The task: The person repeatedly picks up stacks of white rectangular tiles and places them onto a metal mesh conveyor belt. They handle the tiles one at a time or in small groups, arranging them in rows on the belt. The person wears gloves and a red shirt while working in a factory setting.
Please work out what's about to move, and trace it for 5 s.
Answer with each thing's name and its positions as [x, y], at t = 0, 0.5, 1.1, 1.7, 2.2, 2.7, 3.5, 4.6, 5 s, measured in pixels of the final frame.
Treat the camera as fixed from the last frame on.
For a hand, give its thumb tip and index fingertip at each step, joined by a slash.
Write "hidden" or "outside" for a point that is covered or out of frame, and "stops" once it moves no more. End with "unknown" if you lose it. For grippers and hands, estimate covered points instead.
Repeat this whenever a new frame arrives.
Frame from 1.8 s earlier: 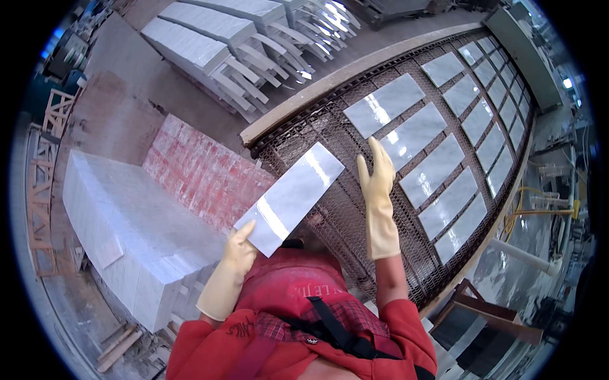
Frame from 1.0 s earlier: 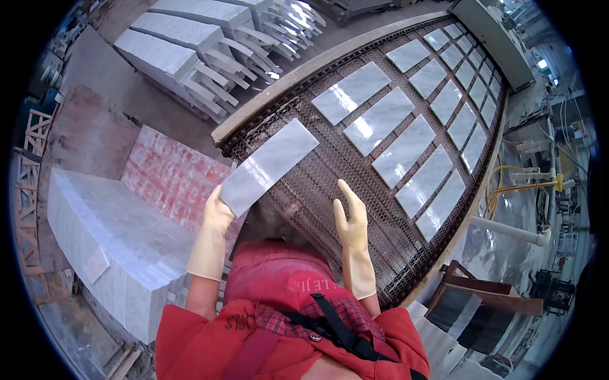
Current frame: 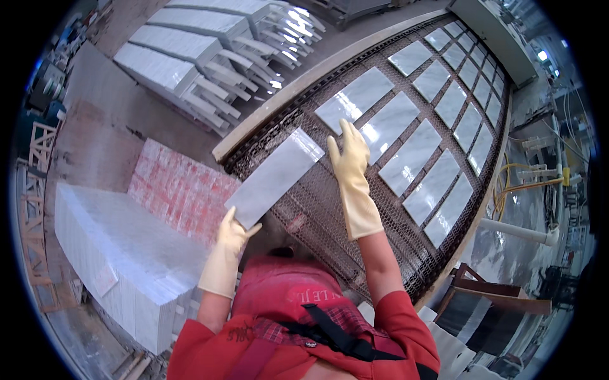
white marble tile: [275, 178] [277, 173] [295, 169] [260, 188] [258, 192] [258, 193] [261, 205] hidden hidden
left hand: [232, 207]/[243, 202] [228, 212]/[239, 209] [235, 207]/[247, 204] [231, 212]/[239, 206] [233, 208]/[240, 203] [236, 206]/[244, 203] [241, 323]/[247, 322] unknown
right hand: [331, 140]/[345, 123] [328, 125]/[339, 105] [319, 165]/[326, 145] [330, 219]/[332, 199] [332, 230]/[335, 211] [331, 236]/[333, 217] [285, 298]/[275, 285] outside outside

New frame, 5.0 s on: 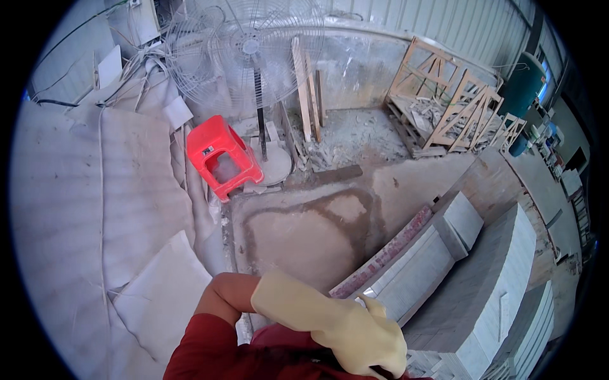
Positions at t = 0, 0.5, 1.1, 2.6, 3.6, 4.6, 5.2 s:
small stack of white tiles: hidden hidden hidden [453, 243] [453, 243] [441, 250] [445, 243]
left hand: outside/[377, 365] [310, 253]/[313, 250] [298, 189]/[303, 195] [420, 88]/[419, 95] [471, 175]/[472, 184] [440, 225]/[434, 233] [444, 221]/[434, 227]
right hand: [356, 304]/[358, 293] [336, 257]/[339, 248] [340, 244]/[348, 240] [390, 208]/[398, 211] [446, 238]/[448, 243] [467, 260]/[465, 261] [475, 246]/[473, 255]

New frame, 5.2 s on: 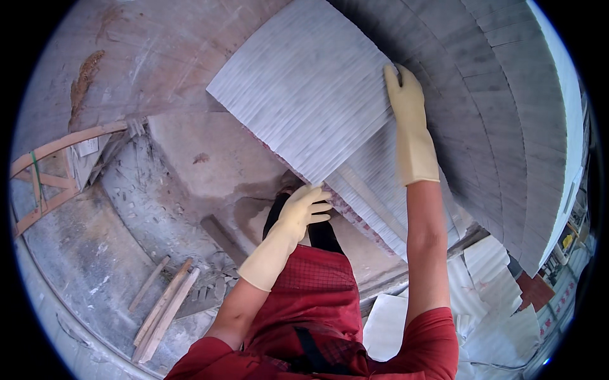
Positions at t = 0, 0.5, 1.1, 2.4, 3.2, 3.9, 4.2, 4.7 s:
thick stack of white tiles: hidden hidden [344, 149] [350, 151] [346, 144] [352, 149] [356, 151] [358, 145]
small stack of white tiles: [358, 148] [351, 144] [355, 157] [353, 174] [349, 172] [358, 186] stops
left hand: [319, 187]/[320, 182] [304, 150]/[299, 158] [303, 157]/[293, 167] [299, 161]/[285, 157] [298, 161]/[294, 154] [315, 192]/[287, 167] [320, 202]/[292, 167] [313, 210]/[303, 189]
right hand: [392, 65]/[399, 63] [385, 63]/[394, 65] [392, 64]/[395, 68] [419, 133]/[418, 137] [419, 124]/[412, 135] [426, 135]/[419, 140] [414, 152]/[414, 152] [413, 146]/[405, 151]

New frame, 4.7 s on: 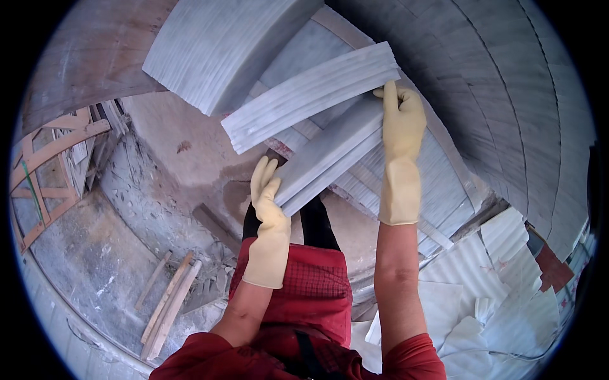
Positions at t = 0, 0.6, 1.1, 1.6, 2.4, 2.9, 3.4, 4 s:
small stack of white tiles: [331, 155] [333, 150] [333, 145] [323, 176] [305, 314] [373, 347] [411, 347] [469, 334]
left hand: [273, 182]/[262, 158] [294, 191]/[282, 166] [291, 186]/[277, 163] [287, 220]/[277, 195] [279, 313]/[277, 289] [389, 352]/[379, 335] [450, 337]/[429, 336] [498, 319]/[484, 318]
right hand: [388, 84]/[382, 94] [405, 81]/[384, 91] [425, 84]/[384, 93] [407, 110]/[369, 123] [380, 309]/[353, 295] [404, 345]/[393, 332] [416, 353]/[408, 344] [467, 342]/[460, 335]

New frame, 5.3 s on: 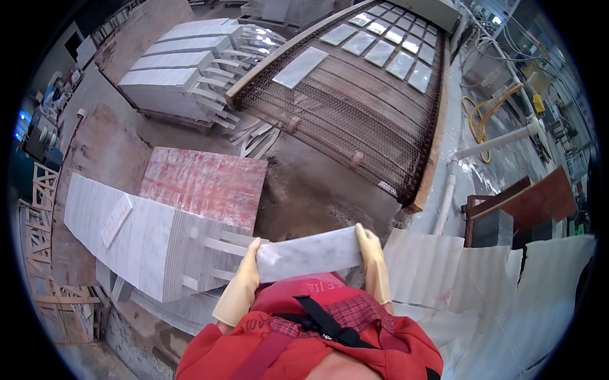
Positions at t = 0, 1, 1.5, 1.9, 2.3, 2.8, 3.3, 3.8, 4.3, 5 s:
small stack of white tiles: [309, 254] [312, 148] [315, 150] [304, 148] [300, 158] [307, 155] [313, 154] [315, 149] [316, 138] [305, 150]
white marble tile: hidden hidden hidden [320, 142] [331, 144] [349, 135] [339, 79] [328, 77] [331, 73] [331, 73]
left hand: [257, 239]/[276, 246] [272, 176]/[291, 170] [273, 169]/[293, 167] [286, 172]/[297, 171] [292, 173]/[295, 172] [292, 177]/[293, 175] [292, 177]/[291, 176] [295, 172]/[292, 171] [288, 176]/[296, 162] [299, 173]/[298, 170]
right hand: [358, 226]/[357, 232] [329, 96]/[325, 104] [339, 143]/[341, 155] [317, 161]/[315, 171] [339, 162]/[334, 169] [362, 149]/[357, 154] [342, 88]/[341, 93] [328, 86]/[325, 91] [342, 101]/[342, 103] [342, 147]/[335, 155]

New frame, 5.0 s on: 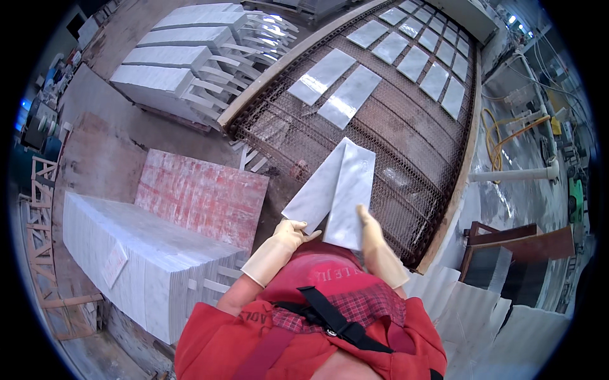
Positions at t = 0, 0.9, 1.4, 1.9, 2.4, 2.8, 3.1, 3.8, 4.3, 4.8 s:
small stack of white tiles: [312, 193] [319, 199] [322, 194] [297, 204] [300, 199] [287, 183] [246, 185] [252, 190] [333, 170] [393, 175]
white marble tile: [350, 195] [382, 116] [382, 115] stops
white marble tile: hidden hidden hidden [328, 194] [345, 197] [382, 175] [407, 134] [411, 134] [436, 129] [436, 129]
left hand: [303, 223]/[303, 214] [272, 221]/[290, 217] [276, 216]/[294, 214] [286, 219]/[300, 217] [292, 209]/[309, 209] [240, 203]/[252, 195] [216, 218]/[224, 211] [220, 227]/[231, 219] [308, 201]/[308, 187] [328, 197]/[338, 208]
right hand: [356, 205]/[347, 207] [385, 120]/[383, 127] [391, 137]/[387, 137] [322, 219]/[315, 223] [337, 213]/[327, 216] [377, 198]/[365, 192] [397, 149]/[395, 152] [411, 156]/[410, 159] [341, 186]/[330, 188] [403, 180]/[396, 181]

